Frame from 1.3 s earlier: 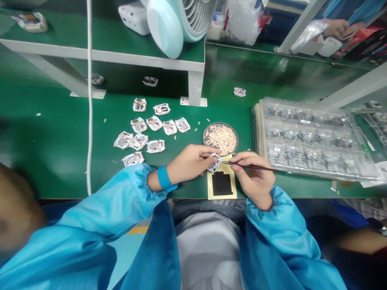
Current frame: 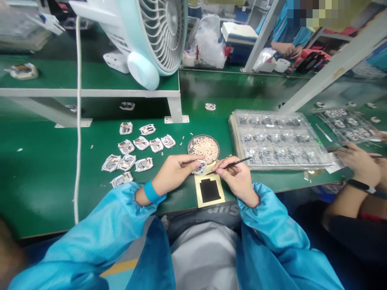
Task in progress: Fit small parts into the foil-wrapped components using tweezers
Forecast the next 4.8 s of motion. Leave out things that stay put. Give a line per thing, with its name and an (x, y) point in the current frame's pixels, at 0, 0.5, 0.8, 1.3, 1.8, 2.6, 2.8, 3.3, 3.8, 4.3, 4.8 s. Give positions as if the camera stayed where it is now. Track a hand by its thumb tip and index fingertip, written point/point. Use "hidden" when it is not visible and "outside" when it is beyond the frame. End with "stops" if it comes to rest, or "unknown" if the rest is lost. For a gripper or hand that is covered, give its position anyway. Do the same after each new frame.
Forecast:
black tweezers: (232, 164) (229, 175) (245, 169) (226, 184) (226, 182) (228, 185) (227, 184) (239, 170) (239, 170) (234, 172) (236, 171)
white watch casing: (200, 168) (198, 165) (196, 165) (197, 163) (196, 163) (195, 166) (196, 166) (204, 169) (192, 173) (190, 175) (171, 159)
left hand: (204, 163)/(206, 158) (202, 160)/(203, 155) (203, 159)/(202, 155) (202, 159)/(202, 154) (200, 160)/(200, 154) (201, 161)/(202, 156) (200, 161)/(202, 156) (206, 167)/(203, 162) (200, 161)/(201, 167) (209, 169)/(205, 169) (185, 147)/(182, 151)
right hand: (216, 170)/(221, 168) (212, 177)/(217, 176) (224, 167)/(232, 168) (209, 183)/(209, 179) (210, 180)/(211, 179) (212, 182)/(211, 182) (213, 181)/(211, 181) (222, 167)/(226, 167) (223, 169)/(230, 168) (217, 173)/(222, 172) (222, 170)/(227, 169)

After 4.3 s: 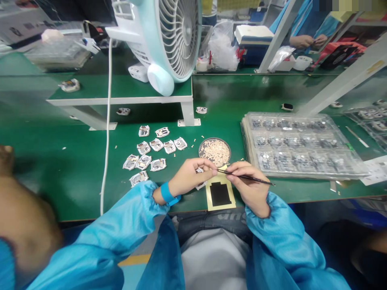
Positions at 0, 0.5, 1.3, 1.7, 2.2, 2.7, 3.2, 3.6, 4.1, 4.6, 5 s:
black tweezers: (245, 176) (248, 176) (246, 174) (247, 177) (245, 179) (313, 181) (329, 115) (311, 109) (217, 150) (215, 144) (216, 143)
white watch casing: (200, 177) (182, 160) (199, 152) (210, 167) (208, 166) (207, 162) (202, 159) (198, 154) (196, 153) (199, 148) (200, 150)
small dark circuit board: hidden hidden hidden hidden hidden hidden hidden (286, 120) (200, 156) (200, 149) (201, 149)
left hand: (220, 172)/(216, 172) (196, 149)/(193, 153) (203, 158)/(200, 144) (216, 168)/(214, 159) (216, 167)/(213, 159) (213, 160)/(208, 156) (209, 153)/(206, 152) (196, 148)/(202, 147) (194, 143)/(198, 145) (195, 149)/(201, 141) (201, 154)/(202, 141)
right hand: (228, 177)/(233, 175) (232, 174)/(238, 173) (230, 174)/(235, 171) (229, 178)/(234, 174) (229, 178)/(232, 176) (330, 166)/(287, 167) (320, 123)/(326, 124) (286, 117)/(286, 112) (203, 156)/(204, 158) (203, 148)/(207, 157) (204, 148)/(209, 158)

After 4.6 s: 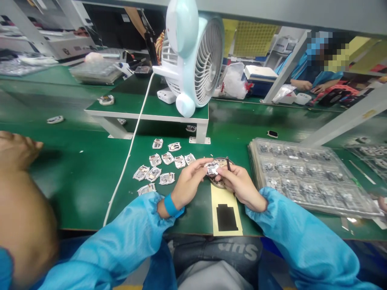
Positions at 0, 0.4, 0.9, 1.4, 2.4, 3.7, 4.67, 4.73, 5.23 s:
black tweezers: (229, 165) (230, 165) (233, 167) (234, 169) (230, 170) (233, 164) (234, 164) (237, 161) (235, 177)
white watch casing: (191, 128) (191, 128) (191, 128) (191, 128) (191, 128) (191, 128) (191, 128) (191, 133) (191, 158)
left hand: (208, 167)/(213, 160) (214, 173)/(215, 161) (216, 174)/(214, 160) (218, 177)/(216, 162) (218, 175)/(216, 173) (213, 170)/(212, 170) (170, 127)/(164, 126) (174, 128)/(166, 126) (197, 158)/(190, 151)
right hand: (217, 168)/(218, 176) (218, 168)/(220, 178) (218, 171)/(223, 169) (218, 172)/(222, 166) (216, 173)/(220, 175) (227, 165)/(225, 165) (228, 165)/(227, 168) (229, 164)/(226, 167) (238, 162)/(230, 170)

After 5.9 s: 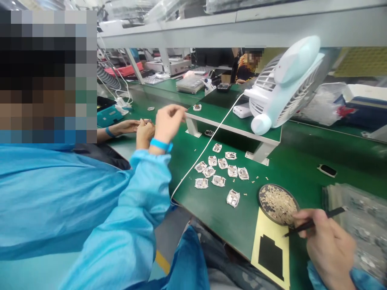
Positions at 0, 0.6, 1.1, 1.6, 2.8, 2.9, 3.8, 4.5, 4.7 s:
black tweezers: (314, 222) (307, 210) (312, 221) (320, 248) (331, 265) (326, 262) outside hidden hidden
white watch casing: hidden hidden (181, 87) (263, 226) (263, 229) (264, 229) (254, 214) (264, 221) (264, 214)
small dark circuit board: hidden hidden hidden hidden hidden hidden hidden (298, 235) (273, 219)
right hand: (314, 211)/(298, 216) (304, 206)/(288, 210) (298, 219)/(295, 214) (301, 246)/(304, 243) (298, 252)/(308, 251) (297, 252)/(307, 250) outside (306, 238)/(312, 237) (282, 226)/(284, 229)

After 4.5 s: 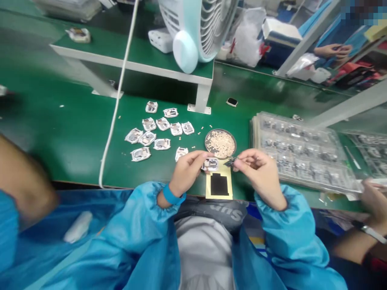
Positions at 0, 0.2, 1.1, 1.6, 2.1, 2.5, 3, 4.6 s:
black tweezers: hidden hidden (230, 154) (230, 156) (231, 157) (230, 156) (230, 159) (222, 161)
white watch casing: (210, 164) (208, 156) (216, 154) (217, 155) (217, 158) (218, 159) (220, 158) (211, 161)
small dark circuit board: (230, 162) (212, 159) (213, 160) (213, 159) (213, 161) (213, 162) (214, 162) hidden
left hand: (209, 153)/(212, 157) (206, 161)/(212, 150) (214, 164)/(216, 152) (215, 165)/(214, 151) (207, 157)/(215, 154) (207, 156)/(213, 154) (213, 162)/(214, 157) (212, 163)/(217, 158)
right hand: (234, 162)/(239, 159) (218, 161)/(221, 163) (217, 159)/(220, 167) (214, 162)/(218, 155) (214, 161)/(217, 160) (213, 162)/(217, 160) (214, 164)/(216, 160) (218, 166)/(214, 162)

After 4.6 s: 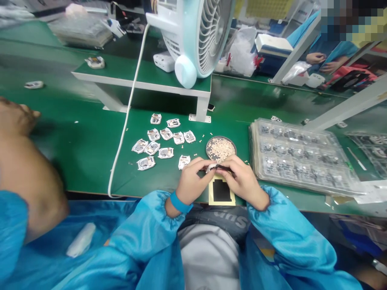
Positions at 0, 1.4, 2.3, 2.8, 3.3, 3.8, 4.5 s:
black tweezers: (224, 168) (244, 167) (249, 169) (248, 180) (247, 179) (246, 174) (355, 174)
white watch casing: (212, 168) hidden (178, 107) stops
white watch casing: (211, 107) hidden (216, 173) (218, 174) (217, 173) (218, 172) (222, 170)
right hand: (219, 172)/(216, 168) (235, 171)/(234, 170) (236, 176)/(241, 173) (232, 178)/(236, 177) (230, 178)/(233, 176) (230, 179)/(235, 174) (348, 175)/(320, 180)

